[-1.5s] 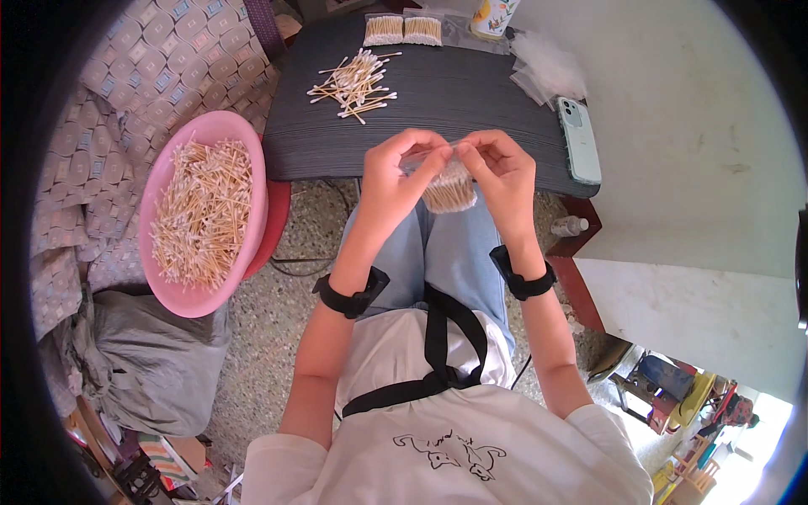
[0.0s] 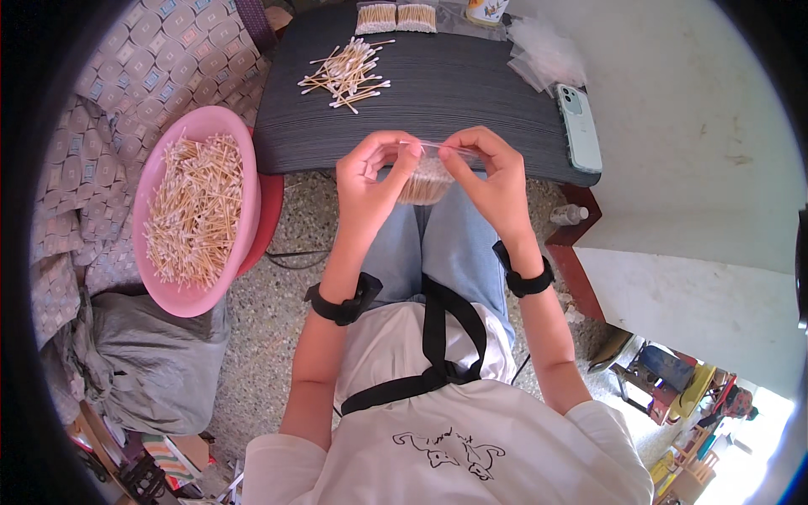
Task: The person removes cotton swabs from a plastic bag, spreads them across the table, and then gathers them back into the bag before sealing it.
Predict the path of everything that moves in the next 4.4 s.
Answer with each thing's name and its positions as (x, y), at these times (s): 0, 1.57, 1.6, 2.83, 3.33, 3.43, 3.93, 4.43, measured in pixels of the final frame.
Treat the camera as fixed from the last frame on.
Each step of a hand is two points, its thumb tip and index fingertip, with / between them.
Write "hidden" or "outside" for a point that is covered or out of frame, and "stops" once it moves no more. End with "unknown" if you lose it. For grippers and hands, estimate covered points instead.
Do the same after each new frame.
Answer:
clear zip bag filled with cotton swabs: (425, 178) (430, 7) (429, 5) (400, 7) stops
empty clear zip bag: (528, 73) (528, 73) (528, 73) (528, 73) (528, 73) (528, 68) (494, 100) (447, 123)
left hand: (416, 149)/(416, 143) (382, 121)/(388, 114) (385, 121)/(391, 115) (384, 133)/(388, 127) (383, 129)/(387, 123) (385, 129)/(389, 122) (381, 131)/(385, 124) (447, 156)/(445, 133)
right hand: (443, 156)/(446, 146) (433, 13)/(432, 18) (427, 4)/(427, 12) unknown

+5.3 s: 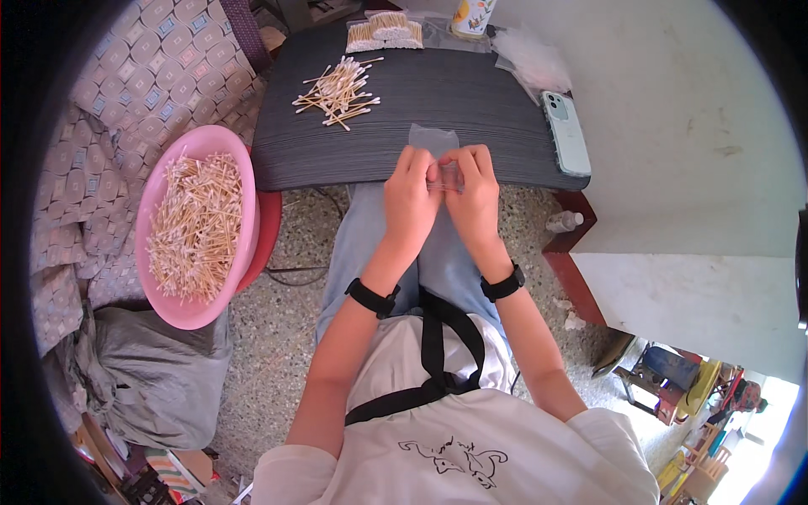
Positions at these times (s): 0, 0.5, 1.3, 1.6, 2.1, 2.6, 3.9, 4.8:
empty clear zip bag: (436, 153) (455, 150) (500, 118) stops
bunch of loose wooden cotton swabs: (341, 95) (341, 95) (341, 95) (341, 95) (341, 95) (353, 99) (381, 122) (388, 129)
left hand: (433, 173)/(427, 174) (443, 171)/(441, 163) (357, 137)/(382, 136) (300, 151)/(376, 132) (356, 130)/(349, 110) (357, 125)/(366, 103) (370, 119)/(357, 96) (366, 110)/(353, 89)
right hand: (455, 173)/(452, 162) (460, 172)/(463, 161) (484, 181)/(479, 141) outside (580, 434)/(504, 400) (420, 211)/(412, 194) (408, 131)/(408, 110) (415, 139)/(406, 124)

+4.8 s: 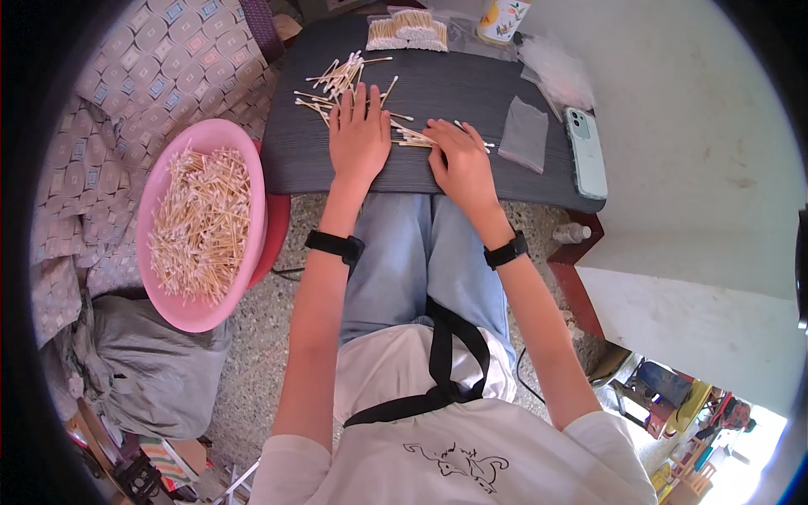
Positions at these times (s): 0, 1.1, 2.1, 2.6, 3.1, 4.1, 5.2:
bunch of loose wooden cotton swabs: (407, 134) (414, 138) (427, 131) (433, 135) (437, 134) (429, 141) (426, 129)
left hand: (385, 111)/(372, 88) (406, 128)/(400, 103) (425, 144)/(420, 111) (427, 136)/(428, 105) (435, 139)/(436, 109) (423, 161)/(426, 126) (417, 119)/(408, 94)
right hand: (435, 147)/(427, 130) (423, 149)/(415, 122) (435, 144)/(438, 113) (433, 142)/(428, 115) (438, 132)/(436, 104) (432, 162)/(438, 126) (431, 120)/(443, 92)

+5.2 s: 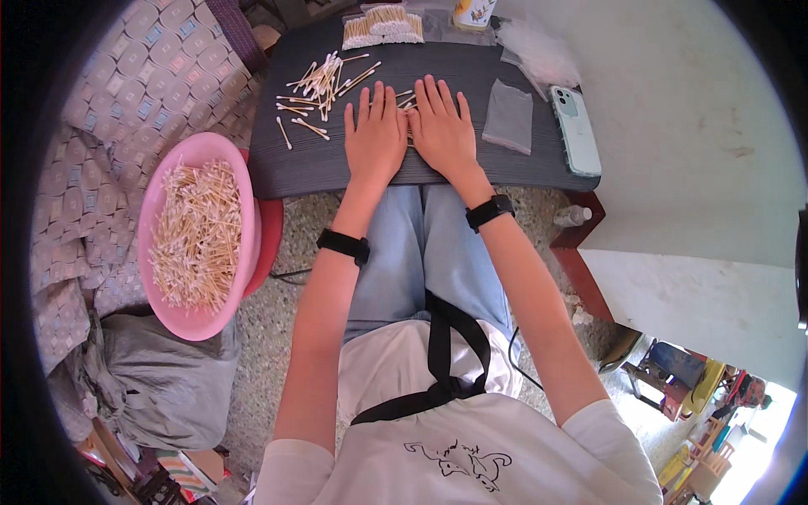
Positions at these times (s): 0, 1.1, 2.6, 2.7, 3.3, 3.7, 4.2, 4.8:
bunch of loose wooden cotton swabs: (409, 122) (418, 135) (415, 136) (415, 136) (419, 144) (420, 140) (412, 146) (420, 135)
left hand: (399, 113)/(388, 90) (407, 122)/(414, 100) (402, 117)/(407, 100) (402, 117)/(407, 101) (419, 157)/(414, 122) (421, 150)/(414, 114) (408, 164)/(407, 131) (415, 147)/(408, 118)
right hand: (413, 113)/(422, 83) (433, 130)/(427, 125) (427, 127)/(427, 129) (424, 128)/(424, 130) (428, 141)/(423, 115) (424, 141)/(425, 110) (417, 178)/(418, 147) (432, 146)/(426, 119)

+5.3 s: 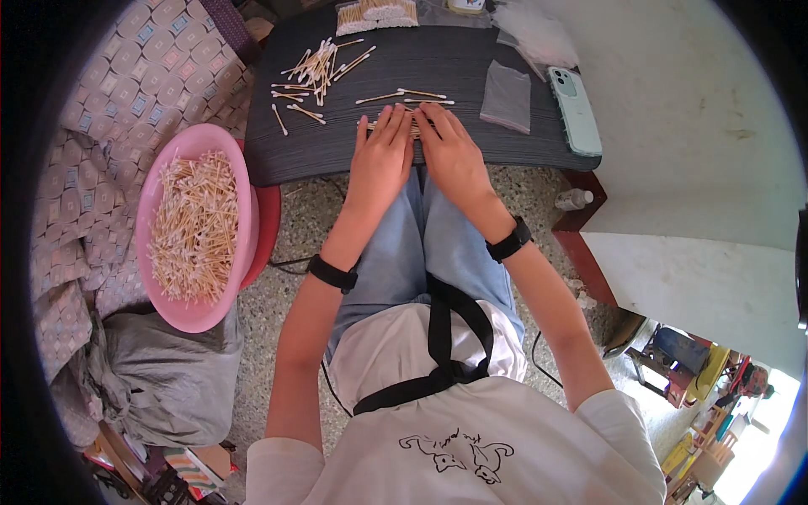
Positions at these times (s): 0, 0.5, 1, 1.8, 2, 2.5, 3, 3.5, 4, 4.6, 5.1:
bunch of loose wooden cotton swabs: (414, 128) (411, 131) (417, 123) (415, 124) (416, 122) (415, 124) (405, 128) (407, 120) (410, 115) stops
left hand: (408, 139)/(407, 113) (402, 145)/(403, 121) (420, 137)/(407, 104) (399, 105)/(377, 84) (401, 103)/(380, 83) (409, 107)/(403, 86) (401, 139)/(397, 107) (408, 141)/(396, 112) (412, 133)/(400, 106) (412, 114)/(397, 89) (409, 105)/(399, 84)
right hand: (426, 140)/(420, 113) (420, 145)/(416, 126) (435, 131)/(426, 103) (439, 89)/(429, 85) (443, 96)/(431, 91) (419, 91)/(414, 84) (412, 130)/(404, 113) (421, 126)/(418, 101) (417, 120)/(419, 99) (416, 114)/(418, 93) (420, 111)/(417, 88)

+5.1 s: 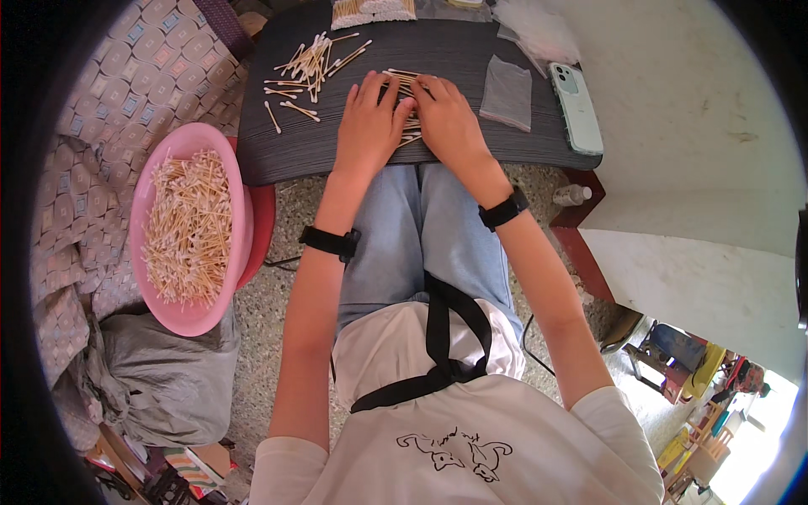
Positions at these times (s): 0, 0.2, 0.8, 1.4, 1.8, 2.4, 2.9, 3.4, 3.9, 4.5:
left hand: (407, 101)/(396, 78) (402, 101)/(394, 79) (388, 82)/(386, 76) (386, 70)/(388, 58) (381, 82)/(384, 66) (410, 143)/(395, 104) (408, 167)/(392, 122) (421, 159)/(397, 112) (401, 133)/(364, 97) (403, 124)/(383, 88)
right hand: (418, 106)/(415, 83) (422, 104)/(415, 82) (425, 102)/(414, 84) (421, 98)/(413, 74) (422, 92)/(419, 65) (420, 124)/(413, 97) (431, 144)/(420, 124) (437, 158)/(422, 127) (434, 128)/(434, 94) (414, 127)/(411, 98)

